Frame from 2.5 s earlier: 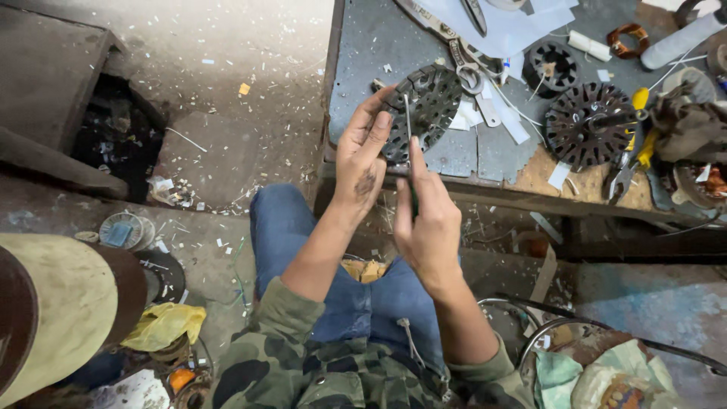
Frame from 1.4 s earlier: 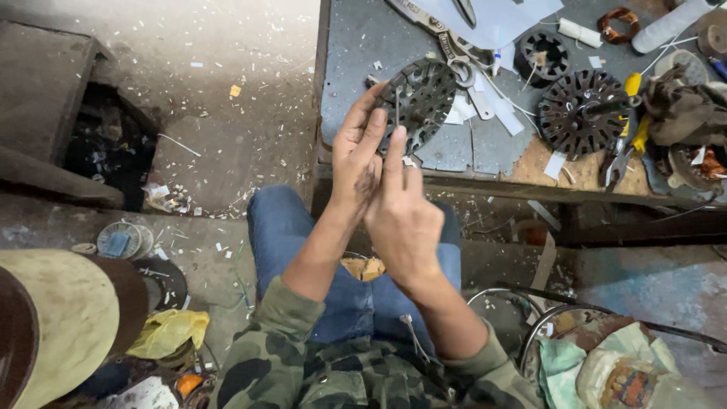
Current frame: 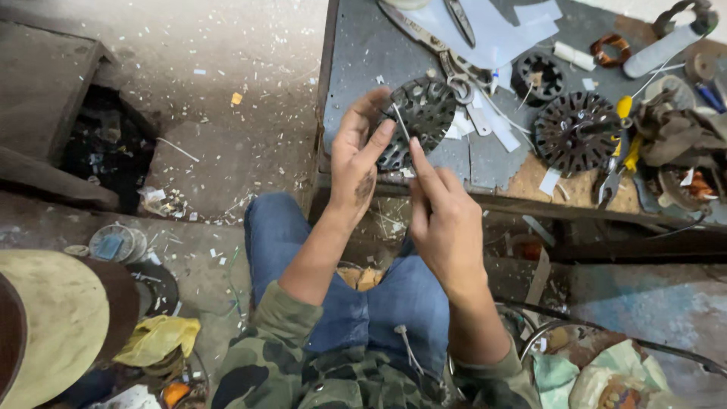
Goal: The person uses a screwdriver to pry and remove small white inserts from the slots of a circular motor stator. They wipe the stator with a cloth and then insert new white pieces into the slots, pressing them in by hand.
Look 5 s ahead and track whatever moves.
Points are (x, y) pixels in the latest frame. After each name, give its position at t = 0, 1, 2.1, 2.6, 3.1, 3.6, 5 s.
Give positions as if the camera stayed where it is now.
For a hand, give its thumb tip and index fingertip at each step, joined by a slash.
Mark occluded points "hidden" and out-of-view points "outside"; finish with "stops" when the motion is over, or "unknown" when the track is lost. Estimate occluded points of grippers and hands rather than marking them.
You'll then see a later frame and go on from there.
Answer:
green-handled screwdriver: (417, 156) (408, 145) (470, 133) (536, 154) (521, 140) stops
brown cloth rag: (677, 127) (677, 127) (677, 127) (677, 127) (677, 127) outside (514, 193)
left hand: (392, 120)/(386, 87) (364, 110)/(371, 81) (376, 122)/(373, 88) (376, 118)/(378, 95) (397, 111)/(388, 104) (401, 102)/(387, 93) (481, 200)/(477, 163)
right hand: (415, 184)/(414, 142) (420, 178)/(415, 130) (478, 112)/(445, 92) (536, 173)/(550, 132) (666, 165)/outside (689, 153)/outside (462, 246)/(521, 184)

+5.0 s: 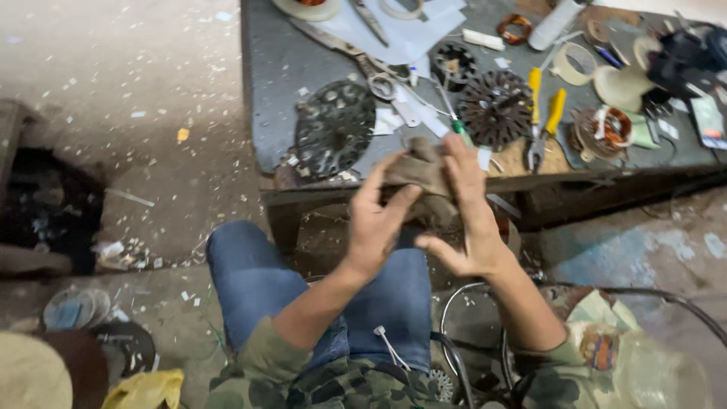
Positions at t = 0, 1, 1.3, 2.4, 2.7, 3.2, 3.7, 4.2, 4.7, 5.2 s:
dark slotted stator with silver shaft: (334, 128) (166, 159) (122, 200) (270, 125) (295, 132) (287, 127) (300, 117) (304, 107) (328, 121) (281, 129)
brown cloth rag: (423, 182) (321, 145) (290, 108) (358, 112) (298, 108) (290, 92) (352, 110) (313, 147) (359, 109) (345, 97)
left hand: (421, 189)/(414, 153) (127, 218)/(102, 160) (31, 245)/(46, 204) (221, 111)/(223, 95) (260, 98)/(266, 88) (238, 95)/(284, 75) (270, 92)/(285, 66) (271, 88)/(281, 60) (304, 103)/(294, 57) (212, 104)/(256, 77)
right hand: (418, 236)/(450, 166) (320, 142)/(324, 115) (275, 122)/(282, 97) (351, 115)/(364, 80) (318, 129)/(304, 96) (315, 130)/(307, 93) (359, 126)/(350, 102) (318, 174)/(300, 149) (360, 105)/(356, 87) (355, 114)/(342, 79)

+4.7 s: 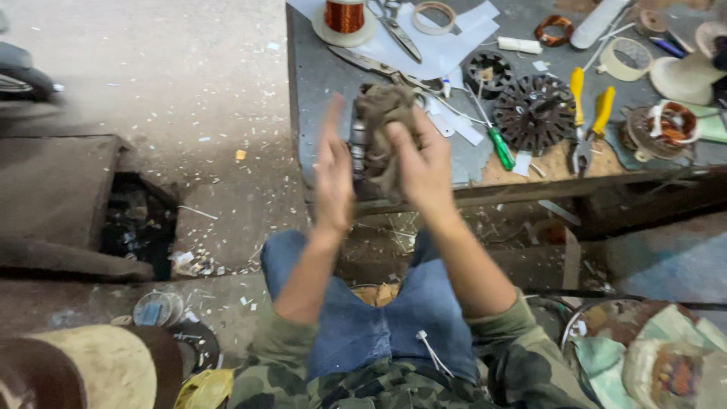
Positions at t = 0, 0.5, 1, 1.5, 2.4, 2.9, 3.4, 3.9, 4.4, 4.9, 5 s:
dark slotted stator with silver shaft: (360, 142) (319, 150) (293, 147) (167, 226) (357, 145) (346, 147) (351, 142) (356, 130) (356, 130) (356, 130) (357, 140)
brown cloth rag: (387, 131) (378, 120) (388, 160) (329, 111) (488, 74) stops
small white insert: hidden hidden hidden hidden hidden hidden (424, 125) (397, 162) (382, 173) (403, 142) (395, 137)
left hand: (338, 128)/(330, 88) (262, 131)/(299, 106) (260, 177)/(261, 111) (136, 290)/(86, 235) (338, 154)/(318, 126) (328, 134)/(320, 115) (333, 137)/(328, 116) (383, 166)/(381, 154) (378, 181)/(376, 178) (345, 128)/(322, 109) (346, 124)/(335, 106)
right hand: (390, 126)/(387, 111) (385, 135)/(373, 104) (397, 169)/(394, 144) (349, 138)/(328, 112) (330, 191)/(380, 104) (440, 125)/(439, 113) (429, 124)/(430, 116) (405, 168)/(403, 155) (392, 178)/(387, 166) (405, 149)/(407, 137) (399, 143)/(403, 133)

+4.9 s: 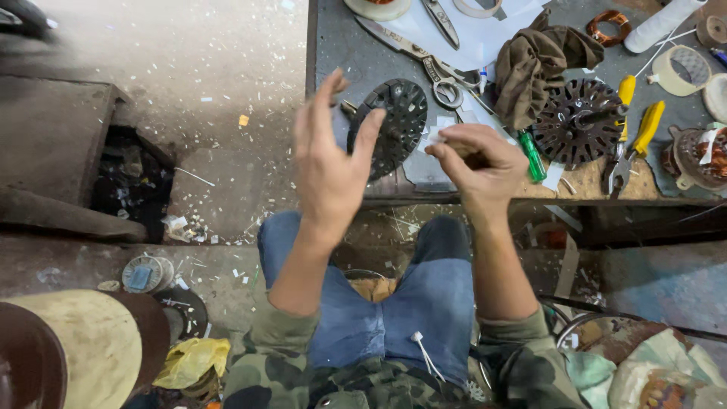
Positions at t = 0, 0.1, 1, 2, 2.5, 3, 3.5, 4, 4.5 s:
dark slotted stator with silver shaft: (389, 127) (386, 131) (400, 140) (410, 143) (403, 139) stops
small white insert: (436, 137) (426, 129) (406, 146) (407, 142) (403, 122) (401, 112) hidden hidden hidden
left hand: (375, 115)/(351, 90) (375, 110)/(364, 86) (397, 153)/(394, 126) (397, 153)/(402, 127) (392, 122)/(392, 101) (393, 107)/(395, 93) (401, 112)/(389, 85) (399, 109)/(397, 86) (406, 114)/(398, 88)
right hand: (437, 145)/(442, 132) (430, 137)/(436, 126) (406, 149)/(426, 138) (408, 153)/(452, 111) (400, 133)/(431, 74) (400, 122)/(433, 69) (454, 127)/(457, 107) (435, 159)/(442, 142) (435, 159)/(442, 146)

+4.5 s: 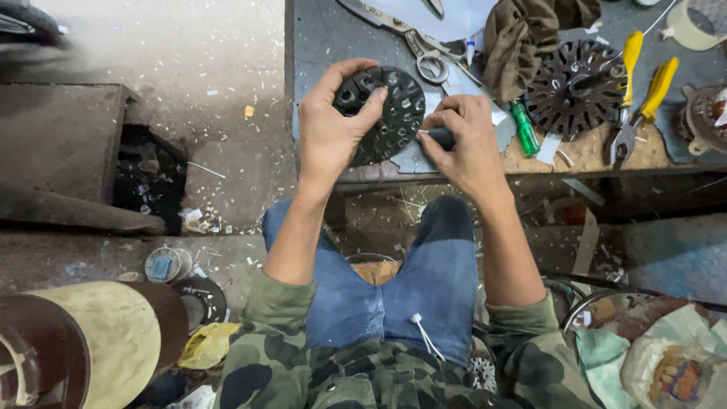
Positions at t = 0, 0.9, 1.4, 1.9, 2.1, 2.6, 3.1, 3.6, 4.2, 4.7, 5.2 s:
dark slotted stator with silver shaft: (379, 115) (376, 114) (373, 119) (365, 118) (365, 118) (365, 118) (365, 118) (365, 118) (375, 139) (378, 142) (390, 130)
small white insert: hidden (441, 117) (446, 117) (397, 206) (395, 203) (392, 212) (385, 220) (410, 168) (386, 138) (387, 147) (390, 133)
left hand: (382, 93)/(371, 66) (383, 96)/(367, 68) (379, 98)/(361, 70) (390, 197)/(395, 191) (386, 199)/(391, 193) (384, 213)/(384, 202) (379, 218)/(374, 215) (329, 114)/(301, 88) (370, 159)/(360, 135) (373, 158)/(367, 132) (373, 145)/(372, 122)
right hand: (423, 138)/(428, 124) (439, 121)/(448, 113) (447, 123)/(458, 115) (403, 216)/(408, 195) (402, 210)/(406, 186) (405, 219)/(403, 206) (394, 233)/(389, 212) (418, 175)/(424, 162) (388, 147)/(394, 134) (383, 155)/(405, 128) (389, 145)/(430, 82)

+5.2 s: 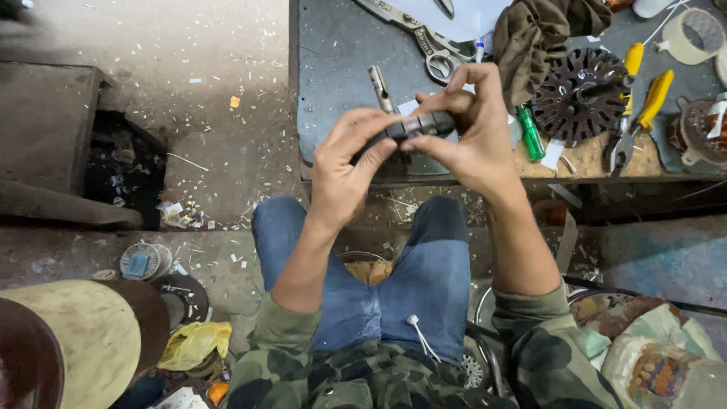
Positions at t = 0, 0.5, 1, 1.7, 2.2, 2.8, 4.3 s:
dark slotted stator with silver shaft: (409, 131) (394, 115) (380, 112) (381, 116) (381, 116) (381, 116) (396, 133)
small white insert: (407, 134) (409, 92) hidden hidden hidden hidden hidden
small white insert: hidden hidden hidden (469, 130) (408, 193) (389, 204) (406, 131)
left hand: (393, 145)/(394, 122) (373, 93)/(380, 77) (379, 87)/(363, 63) (382, 119)/(347, 79) (399, 198)/(397, 188) (387, 208)/(383, 205) (395, 149)/(386, 121)
right hand: (405, 146)/(451, 86) (404, 110)/(425, 55) (446, 105)/(449, 93) (466, 138)/(477, 115) (416, 196)/(417, 179) (402, 210)/(394, 197) (407, 143)/(414, 133)

